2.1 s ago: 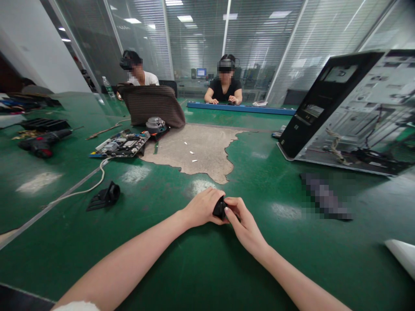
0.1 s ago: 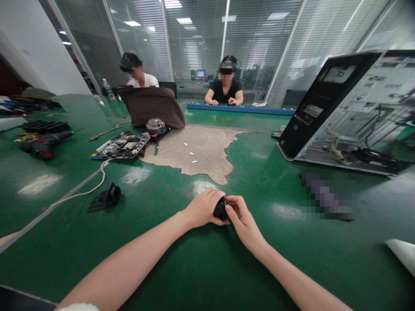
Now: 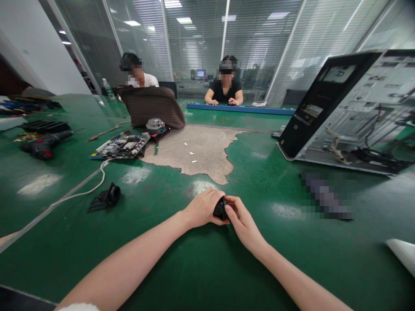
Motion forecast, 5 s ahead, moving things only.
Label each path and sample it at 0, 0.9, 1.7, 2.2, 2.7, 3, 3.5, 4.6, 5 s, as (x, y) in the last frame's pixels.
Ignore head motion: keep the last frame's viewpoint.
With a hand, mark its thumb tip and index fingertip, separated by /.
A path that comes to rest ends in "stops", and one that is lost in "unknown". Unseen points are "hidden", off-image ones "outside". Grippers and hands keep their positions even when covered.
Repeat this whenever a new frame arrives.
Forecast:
right hand: (227, 206)/(223, 200) (226, 210)/(225, 206) (226, 208)/(225, 201) (226, 208)/(228, 204) (228, 211)/(229, 205) (226, 208)/(226, 201) (226, 206)/(226, 202) (227, 208)/(227, 203) (226, 216)/(227, 203)

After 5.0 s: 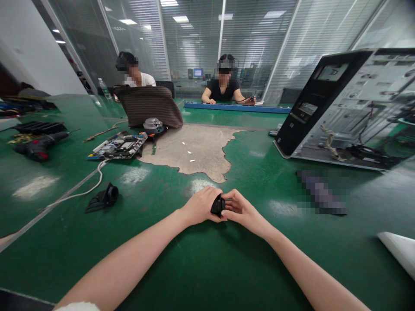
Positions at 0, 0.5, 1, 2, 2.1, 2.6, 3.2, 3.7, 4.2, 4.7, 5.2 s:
right hand: (224, 213)/(225, 201) (223, 214)/(224, 201) (223, 205)/(222, 199) (224, 205)/(226, 201) (223, 204)/(224, 199) (225, 205)/(226, 201) (224, 206)/(226, 202) (224, 212)/(226, 201) (223, 209)/(223, 200) stops

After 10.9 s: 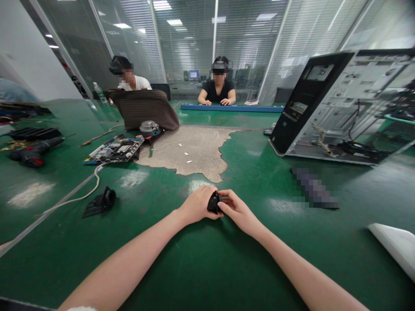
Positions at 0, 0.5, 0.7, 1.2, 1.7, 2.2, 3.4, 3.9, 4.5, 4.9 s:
small black plastic housing: (214, 203) (214, 203) (214, 203) (214, 202) (214, 202) (214, 202) (214, 203) (214, 203) (163, 261) outside
left hand: (221, 214)/(219, 195) (221, 214)/(219, 195) (220, 214)/(219, 194) (221, 214)/(220, 195) (221, 214)/(219, 195) (221, 214)/(219, 194) (221, 216)/(219, 194) (221, 216)/(219, 194) (172, 274)/(173, 243) unknown
right hand: (220, 204)/(217, 195) (220, 203)/(218, 195) (219, 207)/(218, 198) (219, 205)/(217, 195) (220, 204)/(218, 195) (220, 205)/(219, 197) (220, 204)/(219, 197) (219, 206)/(220, 198) (163, 267)/(168, 250) outside/(53, 297)

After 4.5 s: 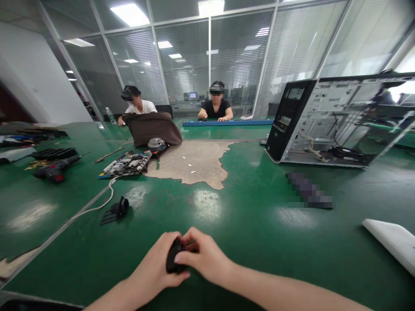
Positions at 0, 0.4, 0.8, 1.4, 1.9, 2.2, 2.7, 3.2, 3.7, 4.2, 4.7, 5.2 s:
small black plastic housing: (175, 257) (76, 303) (192, 219) (219, 207) stops
right hand: (177, 259)/(179, 246) outside/(83, 291) (195, 217)/(193, 213) (224, 207)/(223, 201) stops

